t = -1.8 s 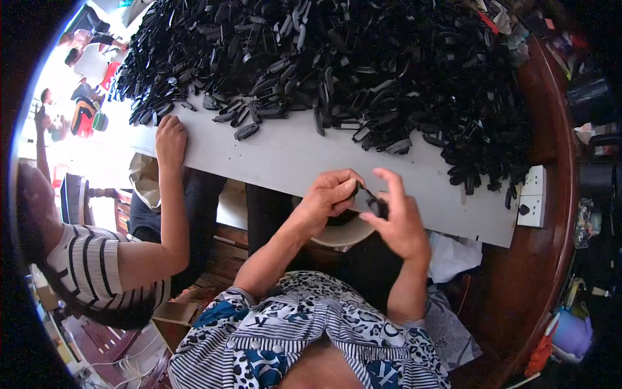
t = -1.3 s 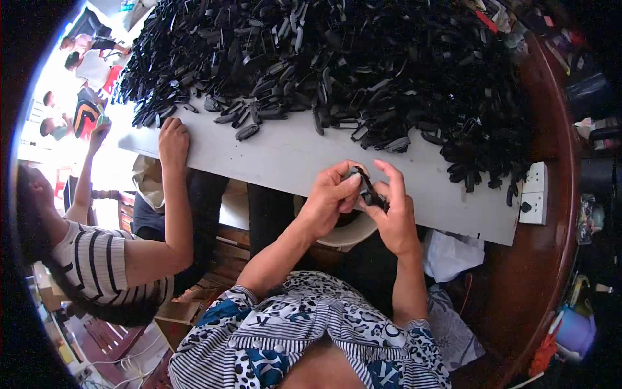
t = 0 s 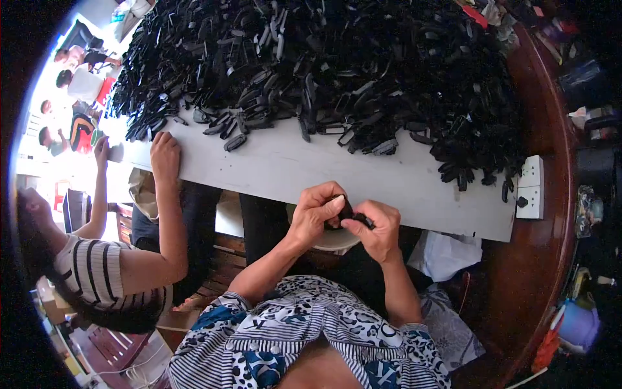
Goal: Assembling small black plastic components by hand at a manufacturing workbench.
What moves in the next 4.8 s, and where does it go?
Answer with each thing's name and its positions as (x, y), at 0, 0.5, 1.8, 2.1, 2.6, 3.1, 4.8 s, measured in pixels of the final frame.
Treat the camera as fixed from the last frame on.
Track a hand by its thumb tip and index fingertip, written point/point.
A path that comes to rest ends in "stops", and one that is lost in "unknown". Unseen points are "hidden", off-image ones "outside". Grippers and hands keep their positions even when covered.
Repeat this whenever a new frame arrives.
black plastic shell: (343, 207) (347, 228) (341, 216) hidden hidden hidden hidden
black plastic frame: (348, 211) (351, 231) (347, 218) hidden hidden hidden hidden
black plastic frame: (365, 221) (366, 240) (371, 228) (362, 232) (397, 222) (398, 199) (372, 221)
black plastic shell: hidden hidden hidden hidden hidden (366, 189) (362, 212)
left hand: (343, 196)/(344, 206) (349, 217)/(346, 227) (349, 221)/(344, 216) (333, 203)/(335, 188) (379, 156)/(384, 145) (365, 178)/(379, 186) (365, 215)/(361, 209)
right hand: (340, 223)/(357, 215) (342, 241)/(358, 232) (351, 225)/(357, 221) (349, 233)/(354, 223) (391, 219)/(384, 210) (390, 196)/(394, 189) (356, 226)/(367, 217)

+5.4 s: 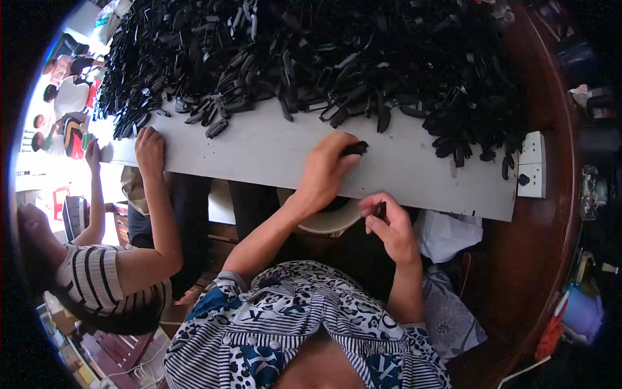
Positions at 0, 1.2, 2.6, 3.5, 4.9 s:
black plastic shell: (355, 149) (346, 181) hidden hidden hidden
black plastic shell: hidden hidden hidden (351, 131) (340, 152)
black plastic frame: hidden hidden hidden (414, 126) (360, 149)
left hand: (356, 157)/(357, 144) (347, 172)/(350, 184) (359, 126)/(368, 108) (340, 145)/(342, 128) (337, 139)/(348, 145)
right hand: (365, 217)/(363, 203) (364, 191)/(368, 194) (395, 120)/(381, 97) (406, 127)/(411, 118) (356, 154)/(359, 137)

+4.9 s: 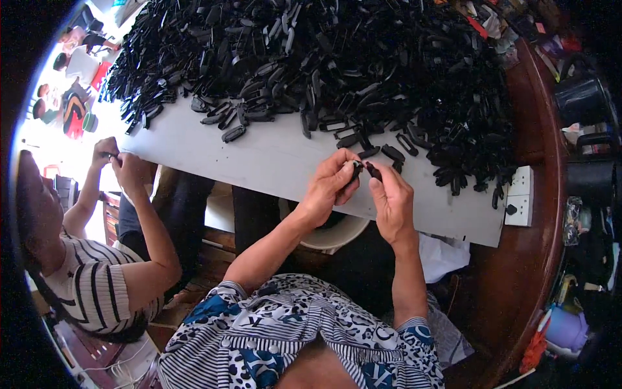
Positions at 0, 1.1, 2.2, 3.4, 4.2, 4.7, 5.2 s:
black plastic shell: (354, 172) (355, 200) hidden hidden hidden hidden hidden
black plastic frame: (373, 172) (359, 202) hidden hidden hidden hidden hidden
black plastic shell: (349, 141) (349, 141) (350, 140) (338, 171) (342, 177) (337, 205) (345, 215)
black plastic frame: (368, 153) (368, 153) (366, 159) (356, 171) (346, 183) (343, 205) (354, 218)
left hand: (353, 160)/(360, 167) (350, 188)/(358, 188) (342, 153)/(342, 138) (331, 151)/(346, 164) (340, 161)/(341, 174) (338, 183)/(342, 184) (344, 198)/(341, 203)
right hand: (370, 176)/(373, 160) (350, 213)/(353, 186) (369, 162)/(367, 154) (357, 172)/(360, 161) (342, 192)/(354, 182) (344, 201)/(345, 201) (335, 224)/(347, 219)

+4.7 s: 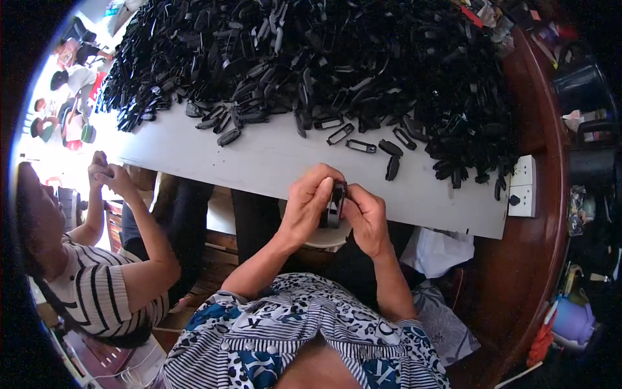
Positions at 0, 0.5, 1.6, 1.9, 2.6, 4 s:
black plastic shell: (393, 168) (393, 168) (364, 184) (350, 177) (340, 182) (353, 194)
black plastic shell: (333, 204) (344, 214) hidden hidden hidden hidden
black plastic frame: (338, 204) (347, 216) hidden hidden hidden hidden
black plastic frame: hidden hidden (383, 191) (370, 176) (374, 189) (358, 195)
left hand: (334, 182)/(338, 183) (340, 197)/(338, 202) (375, 187)/(374, 180) (364, 182)/(361, 174) (333, 166)/(352, 180) (344, 185)/(358, 184)
right hand: (341, 199)/(342, 200) (333, 223)/(346, 218) (371, 198)/(381, 182) (375, 182)/(381, 173) (365, 186)/(367, 175) (345, 208)/(352, 174)

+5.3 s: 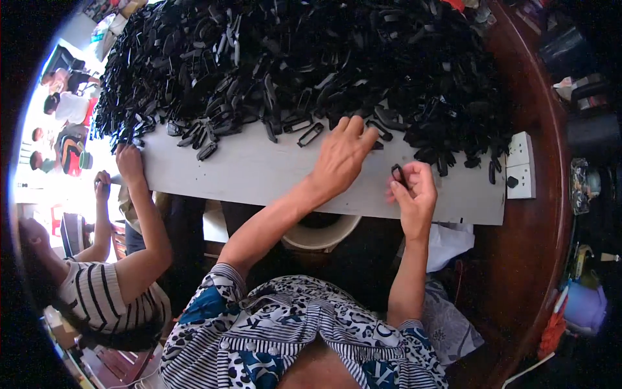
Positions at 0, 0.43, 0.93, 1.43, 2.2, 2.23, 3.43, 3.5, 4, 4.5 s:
black plastic shell: (374, 144) (350, 169) (329, 181) (324, 178) (321, 179) (321, 179) (316, 211) hidden hidden hidden
black plastic frame: (399, 177) (369, 184) (360, 179) (341, 183) (332, 181) (332, 180) (319, 214) hidden hidden hidden
black plastic frame: (310, 134) (310, 134) (310, 134) (310, 134) (310, 134) (310, 134) (310, 134) (310, 134) (317, 142) (325, 150)
left hand: (360, 147)/(365, 142) (354, 174)/(357, 156) (325, 161)/(346, 172) (321, 165)/(335, 175) (319, 170)/(322, 183) (319, 170)/(322, 184) (317, 202)/(318, 192) (314, 188)/(316, 175) (328, 144)/(329, 138) (285, 160)/(282, 140)
right hand: (394, 179)/(398, 169) (362, 186)/(369, 170) (352, 176)/(360, 169) (342, 184)/(349, 176) (336, 185)/(346, 184) (337, 185)/(346, 185) (311, 223)/(328, 216) (309, 227)/(326, 218) (352, 172)/(356, 169) (341, 159)/(338, 141)

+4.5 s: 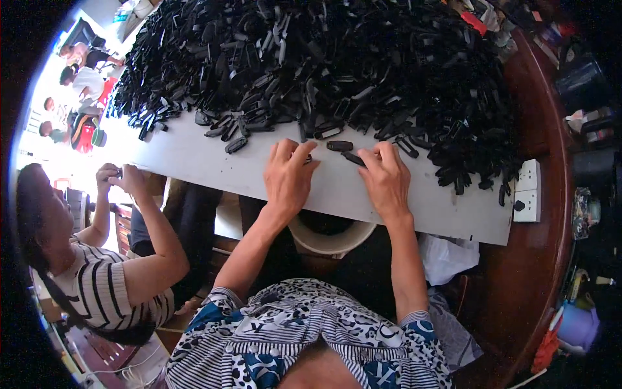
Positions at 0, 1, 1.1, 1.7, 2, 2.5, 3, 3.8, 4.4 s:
black plastic frame: (355, 159) (357, 219) (358, 220) (391, 182) (381, 181) (364, 182) (348, 182) (350, 196) hidden
black plastic shell: (339, 146) (339, 146) (339, 146) (346, 156) (348, 176) (346, 179) (342, 180) (344, 192) hidden
black plastic piece: (307, 159) (348, 196) (350, 196) hidden hidden hidden hidden hidden hidden
left hand: (314, 164)/(315, 144) (347, 177)/(350, 187) (349, 177)/(353, 188) (349, 159)/(343, 148) (349, 167)/(358, 175) (343, 172)/(351, 183) (339, 173)/(339, 189) (333, 188)/(351, 180) (347, 173)/(346, 155)
right hand: (366, 170)/(367, 152) (357, 202)/(342, 186) (358, 201)/(345, 186) (382, 184)/(389, 183) (376, 185)/(386, 168) (363, 180)/(366, 175) (356, 188)/(360, 189) (340, 200)/(349, 171) (331, 237)/(345, 233)

